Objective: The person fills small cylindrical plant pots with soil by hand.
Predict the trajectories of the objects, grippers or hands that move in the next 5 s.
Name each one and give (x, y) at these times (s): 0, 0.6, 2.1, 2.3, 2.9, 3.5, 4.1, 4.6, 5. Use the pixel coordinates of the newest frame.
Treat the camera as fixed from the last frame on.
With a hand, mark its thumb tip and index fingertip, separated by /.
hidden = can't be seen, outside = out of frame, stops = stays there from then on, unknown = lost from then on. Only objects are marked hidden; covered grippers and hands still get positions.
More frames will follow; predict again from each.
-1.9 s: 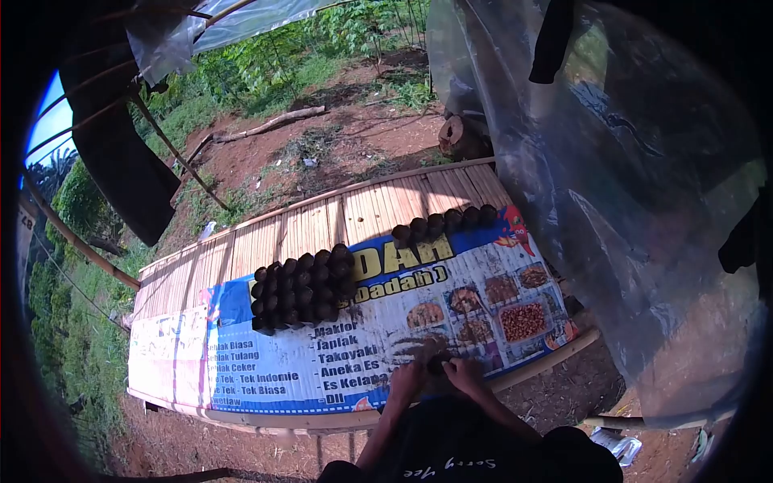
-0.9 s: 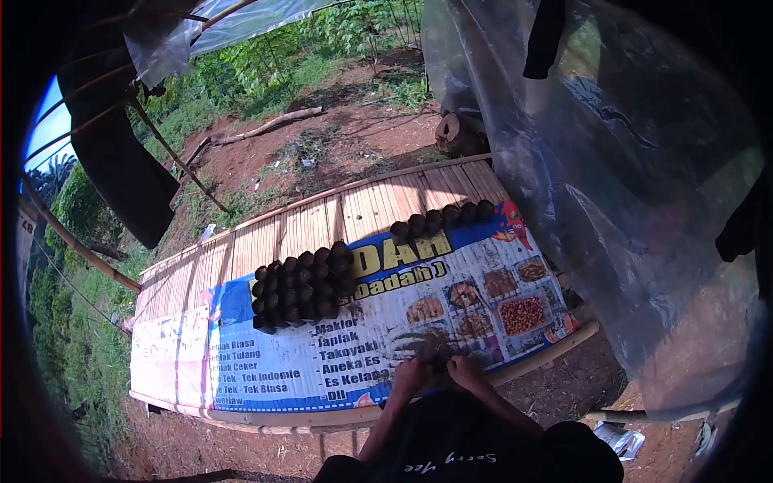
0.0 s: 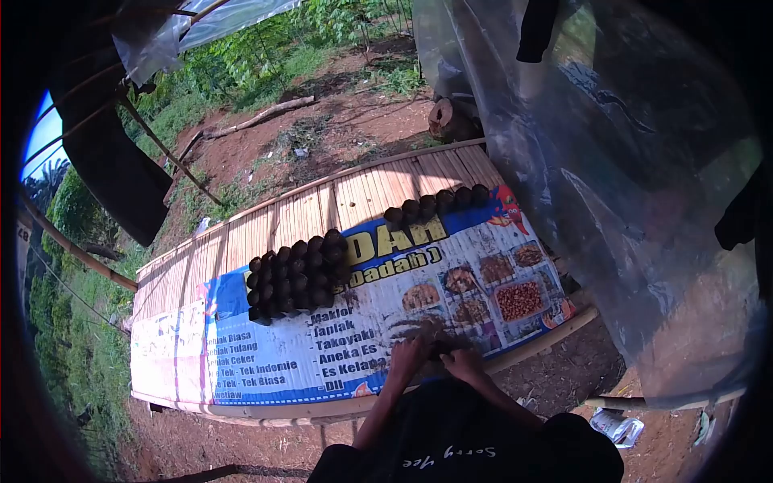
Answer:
small black soil-filled pot: (438, 350) (435, 348) (434, 350) (433, 349) (431, 352) (433, 350) (432, 355) (435, 354) (423, 344)
left hand: (429, 345)/(423, 341) (426, 353)/(425, 346) (422, 348)/(420, 346) (421, 351)/(419, 348) (421, 356)/(417, 354) (423, 343)/(418, 342) (419, 355)/(417, 354) (417, 362)/(414, 355) (412, 357)/(409, 348)
right hand: (443, 356)/(453, 361) (445, 348)/(451, 350) (442, 350)/(448, 352) (443, 349)/(448, 351) (440, 348)/(446, 349) (440, 354)/(445, 362) (440, 351)/(446, 353) (448, 357)/(447, 341) (427, 356)/(426, 332)

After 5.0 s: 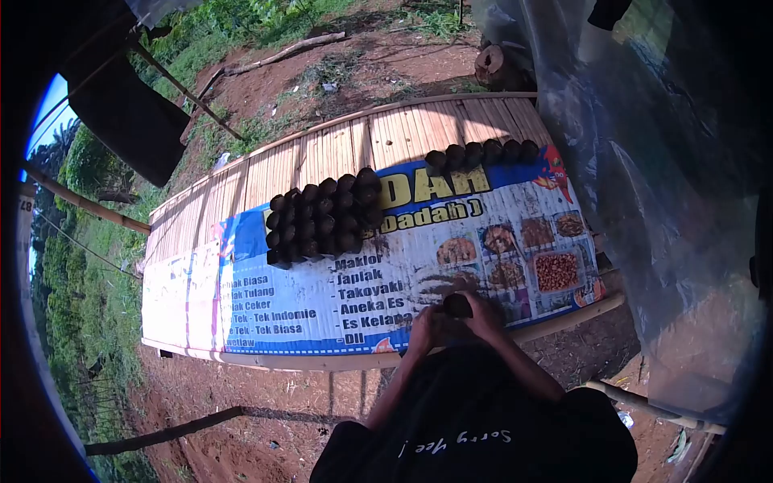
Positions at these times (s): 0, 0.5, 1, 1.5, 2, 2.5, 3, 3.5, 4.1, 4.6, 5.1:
small black soil-filled pot: (455, 305) (391, 255) (372, 237) stops
small black soil-filled pot: (529, 151) (529, 151) (529, 151) (529, 151) (529, 151) (529, 151) (529, 151) (527, 150) (530, 172) (487, 281) (473, 308)
left hand: (441, 317)/(439, 307) (383, 267)/(378, 260) (379, 263)/(372, 256) (389, 283)/(389, 277) (459, 323)/(449, 301) (479, 313)/(479, 297) (472, 308)/(469, 304) (480, 298)/(474, 290) (473, 299)/(466, 292) (477, 289)/(468, 285) (462, 310)/(454, 307)
right hand: (457, 318)/(460, 292) (392, 263)/(395, 246) (381, 255)/(384, 236) (422, 279)/(416, 257) (486, 313)/(496, 290) (534, 250)/(532, 243) (537, 177)/(533, 180) (524, 151)/(523, 167) (535, 178)/(530, 184) (497, 283)/(495, 292) (479, 312)/(483, 318)

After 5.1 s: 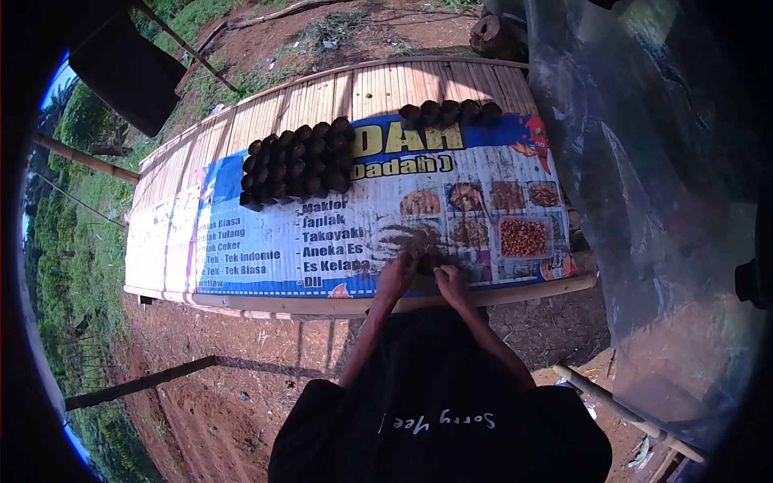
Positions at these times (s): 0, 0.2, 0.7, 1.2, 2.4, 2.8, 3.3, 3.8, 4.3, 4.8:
small black soil-filled pot: (429, 261) (430, 262) (421, 262) (419, 259) (413, 262) stops
thin wooden stick: (481, 205) (481, 205) (481, 205) (481, 205) (481, 205) (481, 205) (481, 205) (481, 226) (426, 262) (422, 263)
left hand: (417, 262)/(410, 258) (417, 264)/(411, 261) (410, 263)/(409, 258) (407, 261)/(405, 259) (391, 259)/(387, 260) (392, 260)/(389, 260) (397, 268)/(399, 253) (401, 272)/(403, 247) (411, 275)/(409, 249) (414, 275)/(407, 248)
right hand: (435, 267)/(440, 274) (436, 268)/(441, 277) (431, 264)/(435, 270) (431, 262)/(433, 269) (511, 234)/(516, 233) (517, 237)/(520, 233) (485, 219)/(489, 213) (477, 223)/(485, 213) (435, 267)/(438, 262) (425, 264)/(429, 257)

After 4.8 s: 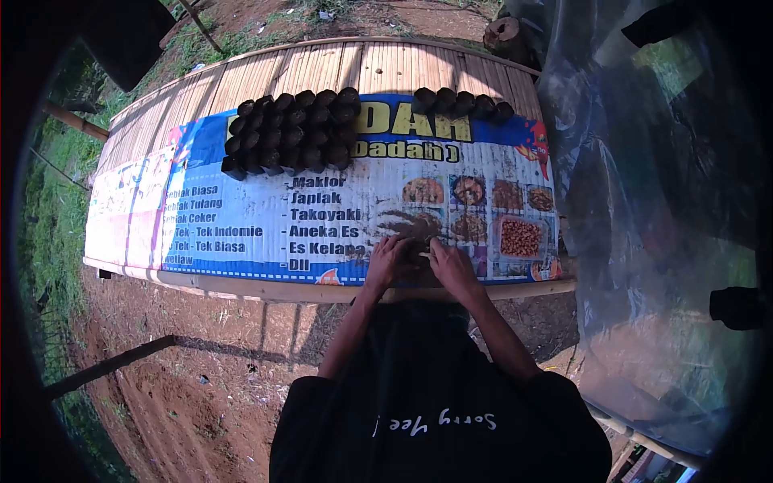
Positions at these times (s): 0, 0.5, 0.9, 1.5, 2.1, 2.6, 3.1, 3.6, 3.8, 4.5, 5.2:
right hand: (432, 256)/(437, 249) (420, 254)/(424, 250) stops

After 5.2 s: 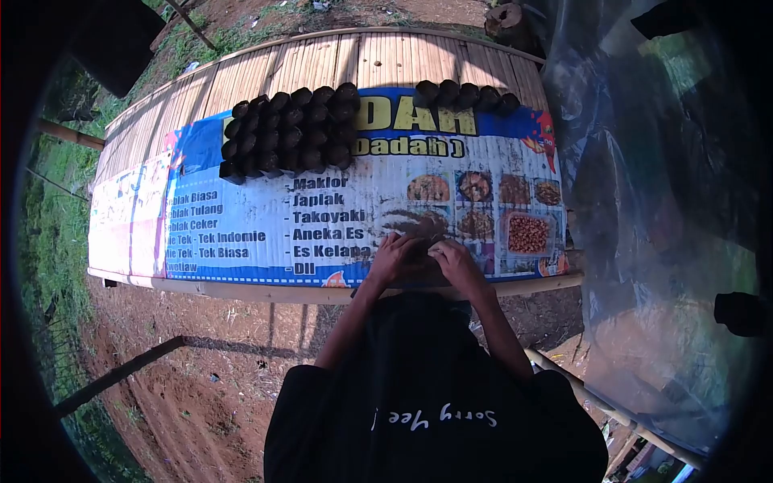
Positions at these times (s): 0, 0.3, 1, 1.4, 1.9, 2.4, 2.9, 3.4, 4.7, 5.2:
left hand: (418, 264)/(421, 239) (418, 265)/(421, 240) (417, 265)/(421, 239) (419, 264)/(421, 240) (419, 264)/(421, 238) (419, 271)/(417, 238) (417, 266)/(416, 244) (416, 258)/(422, 243) (401, 263)/(407, 231) (421, 268)/(418, 243)
right hand: (433, 254)/(433, 252) (432, 253)/(433, 251) (431, 252)/(431, 250) (435, 247)/(434, 246) (437, 241)/(437, 246) (440, 243)/(437, 252) (441, 244)/(438, 252) (440, 242)/(437, 247) (449, 252)/(453, 250) (436, 250)/(443, 250)

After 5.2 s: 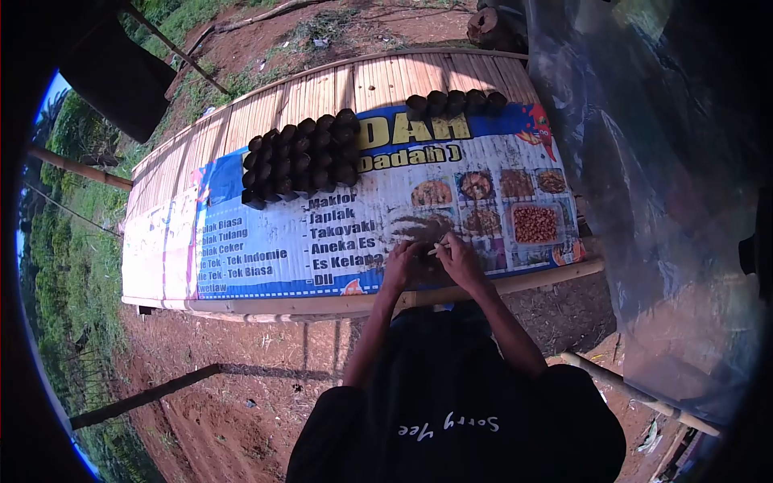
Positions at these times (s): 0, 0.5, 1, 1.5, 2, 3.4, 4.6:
right hand: (439, 246)/(447, 246) (445, 243)/(450, 244) (510, 226)/(515, 216) (526, 223)/(536, 213) (524, 226)/(531, 214) (521, 225)/(522, 215) (544, 216)/(544, 214)

